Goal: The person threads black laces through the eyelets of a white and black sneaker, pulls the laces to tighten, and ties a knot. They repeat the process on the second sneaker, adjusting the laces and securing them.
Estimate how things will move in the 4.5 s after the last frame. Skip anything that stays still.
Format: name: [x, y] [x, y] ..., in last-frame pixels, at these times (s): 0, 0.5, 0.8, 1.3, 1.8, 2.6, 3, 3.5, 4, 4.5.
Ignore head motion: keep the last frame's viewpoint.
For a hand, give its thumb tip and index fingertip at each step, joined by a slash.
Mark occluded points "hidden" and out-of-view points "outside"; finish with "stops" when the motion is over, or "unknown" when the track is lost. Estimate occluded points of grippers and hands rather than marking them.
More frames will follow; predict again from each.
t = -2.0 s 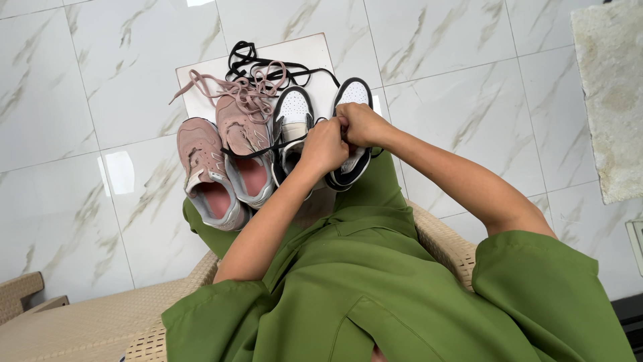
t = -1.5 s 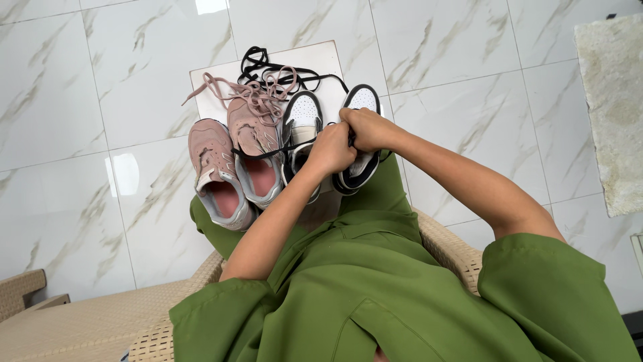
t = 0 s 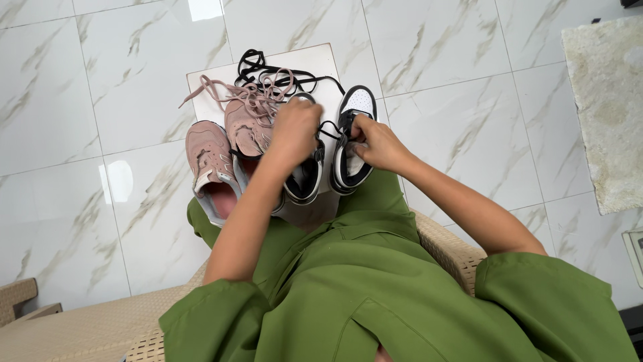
white and black sneaker: [353, 141] [358, 136] [365, 121] [364, 87] [366, 86] [357, 95] [361, 104] [354, 128] [356, 128] [356, 115]
black shoelace: [343, 127] [352, 124] [364, 113] [364, 83] [363, 82] [355, 88] [349, 108] [335, 130] [358, 118] [352, 95]
left hand: [304, 134]/[315, 119] [236, 154]/[235, 142] [332, 133]/[329, 119] [335, 124]/[329, 103] [286, 152]/[292, 140] [322, 132]/[319, 107] [248, 149]/[251, 150] [75, 192]/[79, 199] [345, 109]/[351, 105] [377, 121]/[375, 117]
right hand: [358, 148]/[359, 135] [374, 151]/[377, 142] [391, 139]/[392, 135] [407, 125]/[410, 120] [418, 119]/[423, 116] [408, 127]/[411, 126] [403, 125]/[406, 122] [386, 138]/[388, 136] [378, 134]/[383, 122] [393, 117]/[390, 119]

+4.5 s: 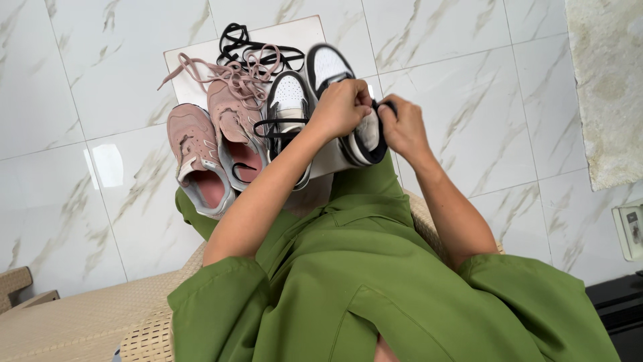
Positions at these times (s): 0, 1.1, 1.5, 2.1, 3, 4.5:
white and black sneaker: [345, 104] [352, 65] [351, 56] [337, 70] [337, 111] [336, 120]
black shoelace: [340, 82] [347, 53] [341, 40] [327, 54] [325, 94] [362, 117]
left hand: [367, 110]/[365, 105] [392, 97]/[386, 92] [391, 77]/[385, 72] [374, 78]/[368, 75] [367, 113]/[365, 107] [351, 125]/[356, 117]
right hand: [383, 105]/[380, 106] [430, 61]/[430, 82] [422, 59]/[412, 67] [403, 66]/[395, 74] [379, 104]/[380, 111] [473, 71]/[472, 75]

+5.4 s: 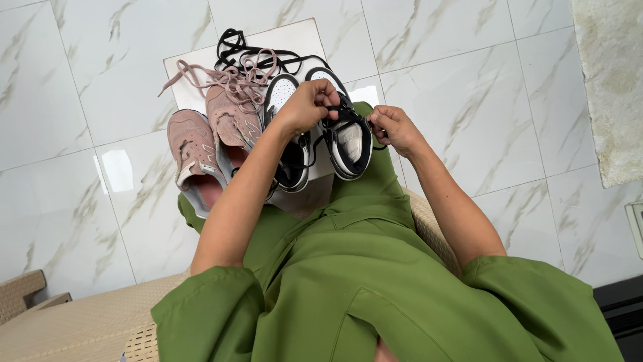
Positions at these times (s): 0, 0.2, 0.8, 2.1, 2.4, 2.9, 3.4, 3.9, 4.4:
white and black sneaker: [340, 123] [340, 122] [335, 123] [361, 69] [361, 70] [346, 71] [358, 83] [353, 103] [348, 114]
black shoelace: [347, 114] [348, 114] [348, 118] [361, 56] [358, 58] [348, 60] [361, 75] [362, 97] [360, 106]
left hand: [327, 111]/[336, 103] [323, 113]/[334, 103] [346, 143]/[330, 98] [329, 103]/[322, 90] [317, 109]/[326, 122] [344, 123]/[314, 98] [322, 101]/[316, 112] [327, 104]/[318, 105] [331, 122]/[328, 110]
right hand: [371, 115]/[374, 125] [372, 115]/[374, 125] [387, 107]/[389, 119] [400, 108]/[423, 96] [404, 113]/[429, 106] [375, 116]/[395, 112] [385, 110]/[406, 91] [429, 48]/[419, 53] [433, 36]/[399, 56]

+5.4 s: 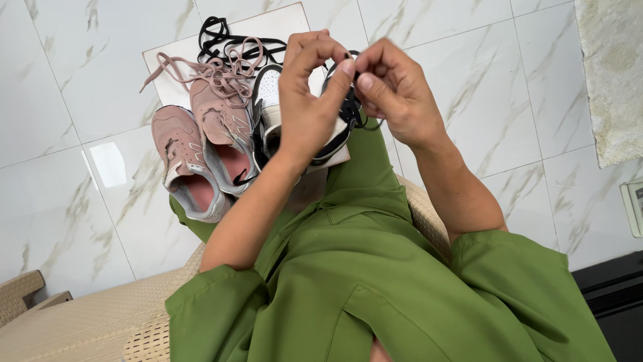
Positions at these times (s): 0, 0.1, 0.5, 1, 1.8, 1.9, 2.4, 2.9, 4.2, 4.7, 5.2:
white and black sneaker: [335, 109] [335, 109] [336, 108] [352, 85] [372, 88] [369, 89] [361, 114] [342, 56] [353, 42] [372, 34] [337, 59]
black shoelace: [353, 105] [353, 105] [344, 103] [344, 77] [359, 97] [357, 99] [371, 136] [341, 42] [350, 36] [366, 24] [339, 56]
left hand: [355, 72]/[348, 66] [351, 75]/[343, 69] [320, 116]/[312, 111] [320, 79]/[311, 87] [310, 78]/[300, 109] [312, 79]/[302, 108] [319, 87]/[308, 109] [287, 70]/[289, 91] [226, 137]/[235, 136] [176, 159]/[178, 154] [322, 131]/[318, 128]
right hand: [369, 70]/[362, 69] [364, 77]/[366, 82] [351, 88]/[355, 92] [342, 90]/[347, 88] [331, 94]/[347, 92] [331, 98]/[348, 96] [324, 106]/[330, 95] [338, 132]/[372, 73] [403, 81]/[406, 65] [417, 71]/[419, 58] [397, 94]/[397, 87]

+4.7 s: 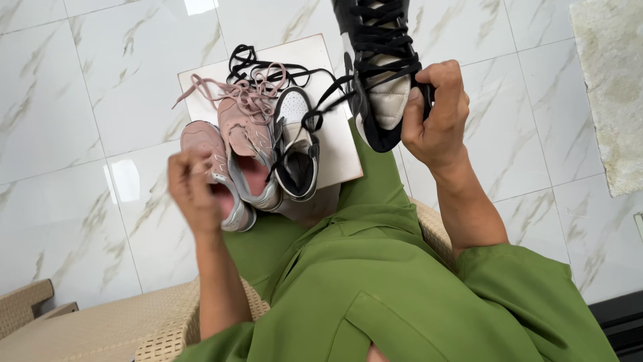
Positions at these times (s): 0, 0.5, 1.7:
white and black sneaker: [382, 55] [351, 76] [357, 81]
black shoelace: [376, 48] [352, 74] [350, 88]
left hand: [199, 164]/[202, 159] [335, 140]/[332, 136] [84, 167]/[53, 170]
right hand: [422, 89]/[424, 77] [404, 108]/[404, 101] [408, 101]/[407, 89]

